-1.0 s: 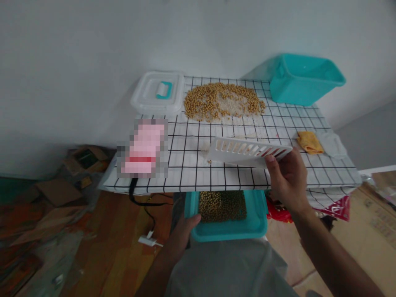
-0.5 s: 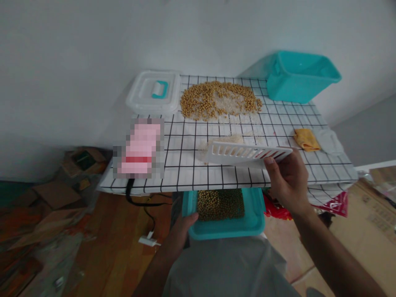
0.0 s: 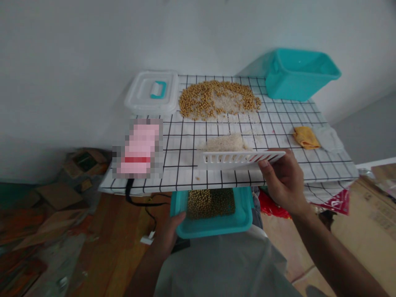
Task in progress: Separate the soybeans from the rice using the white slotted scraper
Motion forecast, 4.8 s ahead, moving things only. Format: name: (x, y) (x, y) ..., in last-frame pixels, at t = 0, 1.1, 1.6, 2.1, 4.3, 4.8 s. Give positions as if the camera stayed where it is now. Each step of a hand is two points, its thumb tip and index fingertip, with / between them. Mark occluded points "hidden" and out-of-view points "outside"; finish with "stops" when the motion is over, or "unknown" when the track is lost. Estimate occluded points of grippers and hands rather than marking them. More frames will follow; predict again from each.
white slotted scraper: (241, 159) (304, 142) (287, 139) (294, 148) (276, 145) (279, 151)
teal plastic bin with soybeans: hidden (229, 210) (249, 210) (251, 209) (234, 208) (237, 208)
right hand: (261, 163)/(260, 159) (324, 153)/(335, 143) (309, 144)/(311, 139) (316, 153)/(319, 148) (298, 148)/(298, 146) (300, 153)/(302, 151)

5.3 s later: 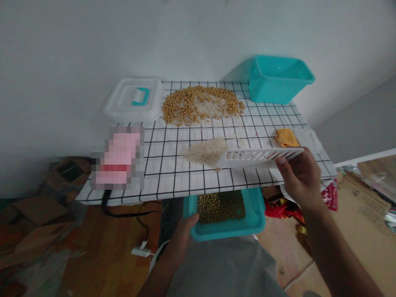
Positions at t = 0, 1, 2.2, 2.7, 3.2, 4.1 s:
white slotted scraper: (260, 158) (265, 175) (260, 175) (245, 135) (244, 136) (238, 135)
teal plastic bin with soybeans: (225, 213) (230, 214) (224, 213) (215, 217) (206, 220) (218, 217)
right hand: (278, 159)/(278, 155) (285, 176)/(287, 170) (281, 177)/(282, 171) (265, 138)/(265, 137) (264, 138)/(265, 138) (257, 137)/(257, 136)

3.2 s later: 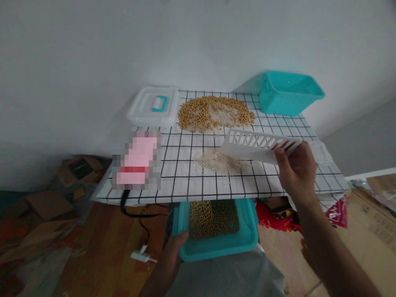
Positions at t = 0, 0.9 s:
teal plastic bin with soybeans: (215, 226) (228, 223)
left hand: (187, 227)/(190, 226) (201, 222)/(204, 212)
right hand: (279, 149)/(280, 148) (272, 147)/(272, 146)

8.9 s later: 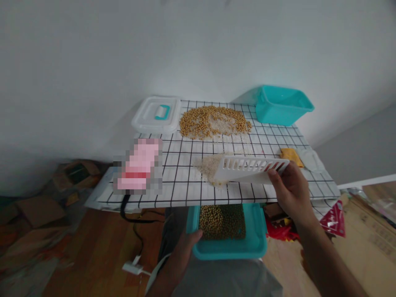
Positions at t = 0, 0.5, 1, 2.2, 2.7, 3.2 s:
white slotted scraper: (250, 168) (262, 177) (265, 183) (264, 188) (263, 178) (252, 180)
right hand: (270, 171)/(268, 169) (281, 181)/(280, 177) (282, 187)/(283, 183) (283, 191)/(284, 186) (281, 185)/(282, 183) (271, 184)/(271, 181)

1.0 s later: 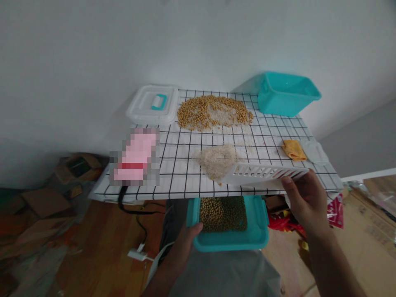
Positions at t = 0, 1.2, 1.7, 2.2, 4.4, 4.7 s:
white slotted scraper: (265, 175) (264, 181) (264, 170) (252, 172) (255, 168) (246, 180)
right hand: (283, 180)/(284, 175) (284, 183)/(285, 178) (282, 177)/(284, 175) (272, 176)/(272, 173) (275, 172)/(274, 167) (266, 177)/(264, 172)

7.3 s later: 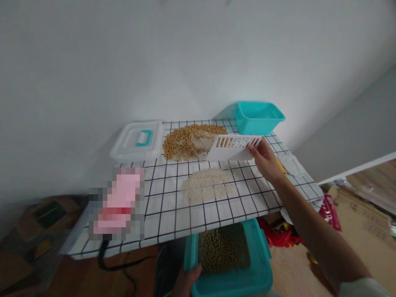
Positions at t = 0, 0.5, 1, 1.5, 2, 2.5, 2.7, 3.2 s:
white slotted scraper: (233, 148) (210, 147) (208, 147) (209, 158) (214, 144) (212, 147) (215, 155) (227, 142)
teal plastic bin with soybeans: (228, 257) (224, 259) (224, 259) (224, 258) (221, 259) stops
left hand: (202, 255)/(205, 255) (202, 255)/(201, 247) (200, 259)/(203, 263) (201, 259)/(202, 258) (197, 260)/(200, 260) unknown
right hand: (250, 145)/(248, 140) (225, 144)/(223, 141) (224, 143)/(221, 139) (226, 152)/(223, 148) (230, 140)/(228, 136) (228, 144)/(226, 140) (231, 151)/(228, 147) (241, 142)/(240, 140)

